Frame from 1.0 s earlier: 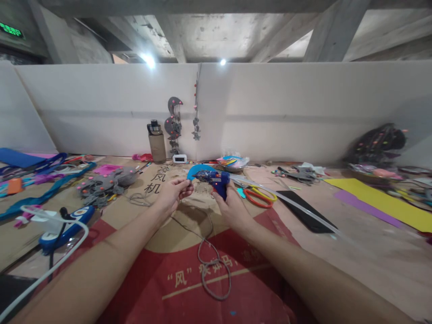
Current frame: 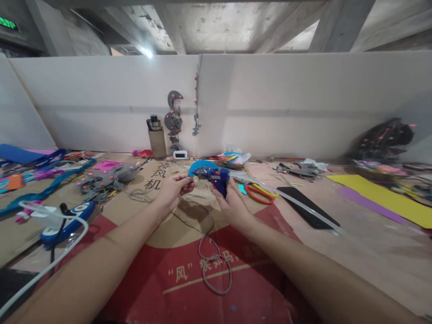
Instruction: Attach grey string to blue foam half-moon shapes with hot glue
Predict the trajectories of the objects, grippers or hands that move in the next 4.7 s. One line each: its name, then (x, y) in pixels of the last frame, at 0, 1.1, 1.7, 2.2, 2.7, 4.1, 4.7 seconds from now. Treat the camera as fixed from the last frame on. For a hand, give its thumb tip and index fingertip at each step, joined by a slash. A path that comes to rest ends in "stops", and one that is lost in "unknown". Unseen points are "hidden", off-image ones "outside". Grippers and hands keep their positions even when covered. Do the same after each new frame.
blue foam half-moon: (201, 164) (201, 164) (202, 165) (200, 163) (201, 161) (210, 163) (215, 163)
blue hot glue gun: (217, 176) (215, 178) (214, 178) (216, 176) (216, 181) (206, 192) (206, 192)
right hand: (214, 187)/(214, 174) (213, 188)/(213, 178) (213, 189)/(213, 179) (214, 188)/(215, 174) (214, 188)/(215, 185) (201, 173)/(201, 177) (203, 174)/(202, 177)

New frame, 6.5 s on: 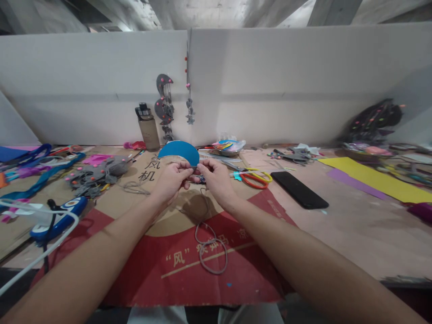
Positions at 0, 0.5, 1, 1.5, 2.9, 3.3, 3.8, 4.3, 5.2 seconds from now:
blue foam half-moon: (180, 149) (180, 149) (183, 149) (202, 148) (209, 152) (209, 150) (207, 153) (207, 155) (201, 149)
right hand: (198, 164)/(196, 166) (199, 165)/(199, 161) (199, 163)/(201, 160) (196, 164)/(202, 158) (199, 164)/(199, 168) (199, 165)/(199, 167) (198, 166)/(197, 166) (198, 166)/(197, 167) (196, 166)/(196, 163)

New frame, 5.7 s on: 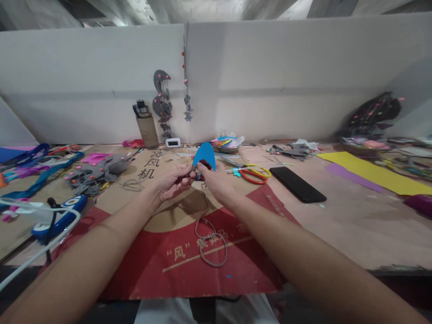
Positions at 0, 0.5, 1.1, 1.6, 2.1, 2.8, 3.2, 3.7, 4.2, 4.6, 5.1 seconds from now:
blue foam half-moon: (205, 154) (185, 147) (178, 142) (160, 138) (152, 132) (161, 137) (162, 138) (164, 138) (160, 137) (158, 136) (164, 138)
blue hot glue gun: (199, 177) (199, 177) (199, 177) (199, 177) (199, 163) (199, 140) (196, 142) (193, 145) (193, 143) (197, 146) (179, 156)
left hand: (194, 167)/(195, 170) (199, 168)/(198, 169) (191, 161)/(189, 163) (174, 153)/(173, 154) (170, 149)/(169, 151) (174, 154)/(174, 157) (177, 154)/(175, 158) (178, 155)/(175, 160) (175, 153)/(174, 158) stops
right hand: (197, 162)/(192, 163) (197, 163)/(195, 159) (197, 165)/(197, 160) (213, 158)/(213, 162) unknown

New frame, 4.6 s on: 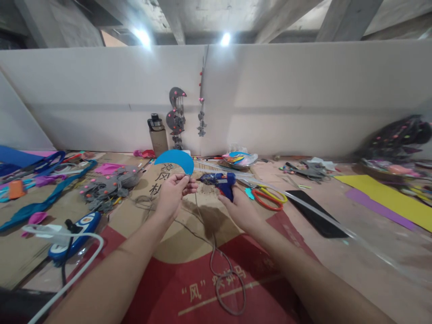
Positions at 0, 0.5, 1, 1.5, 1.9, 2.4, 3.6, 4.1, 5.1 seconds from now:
blue foam half-moon: (176, 157) (182, 160) (182, 159) (183, 158) (185, 158) (188, 163) (205, 162) (195, 158) (195, 159)
blue hot glue gun: (222, 182) (207, 197) stops
left hand: (191, 176)/(188, 177) (191, 178)/(191, 178) (193, 178)/(192, 180) (196, 179)/(195, 181) (199, 180)/(197, 183) (200, 186)/(197, 187) (193, 177)/(193, 180) (183, 173)/(183, 175) (183, 173)/(184, 175)
right hand: (220, 193)/(220, 187) (213, 187)/(215, 183) (200, 179)/(201, 183) (204, 177)/(205, 182) (205, 178)/(205, 180) (200, 183)/(206, 185) (202, 186)/(204, 188) (211, 180)/(213, 184) (210, 188)/(214, 187)

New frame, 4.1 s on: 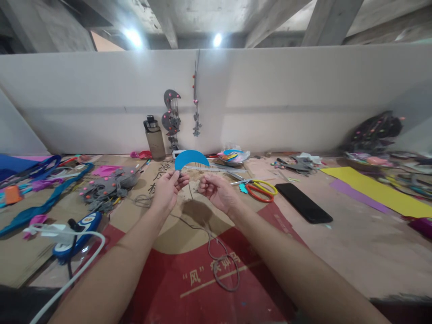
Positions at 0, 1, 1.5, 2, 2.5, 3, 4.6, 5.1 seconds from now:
blue hot glue gun: (202, 189) (202, 189) (202, 189) (213, 189) (222, 174) (214, 176) (217, 178) (202, 188)
right hand: (206, 176)/(208, 180) (205, 184)/(209, 182) (211, 187)/(210, 186) (217, 198)/(220, 195) (218, 181)/(219, 175) (211, 189)/(211, 184) (214, 190)/(214, 187) (208, 187)/(210, 186)

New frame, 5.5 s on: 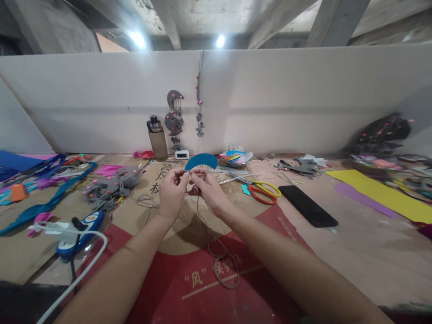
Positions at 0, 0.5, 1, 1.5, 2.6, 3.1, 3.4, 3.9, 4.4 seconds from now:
blue foam half-moon: (202, 159) (206, 162) (208, 161) (211, 165) (198, 168) (187, 160) (184, 158) (179, 155) (170, 154)
blue hot glue gun: (196, 191) (196, 191) (196, 191) (196, 191) (196, 191) (196, 191) (196, 191) (196, 191) (208, 194)
left hand: (189, 173)/(188, 172) (193, 174)/(191, 173) (195, 174)/(194, 175) (197, 175)/(196, 180) (195, 178)/(194, 185) (199, 177)/(198, 181) (196, 175)/(195, 180) (190, 173)/(187, 177) (184, 169)/(183, 171)
right hand: (193, 175)/(192, 172) (199, 173)/(197, 176) (200, 171)/(199, 174) (199, 174)/(199, 177) (197, 177)/(200, 179) (198, 177)/(202, 180) (198, 179)/(196, 180) (200, 184)/(198, 186) (212, 195)/(216, 195)

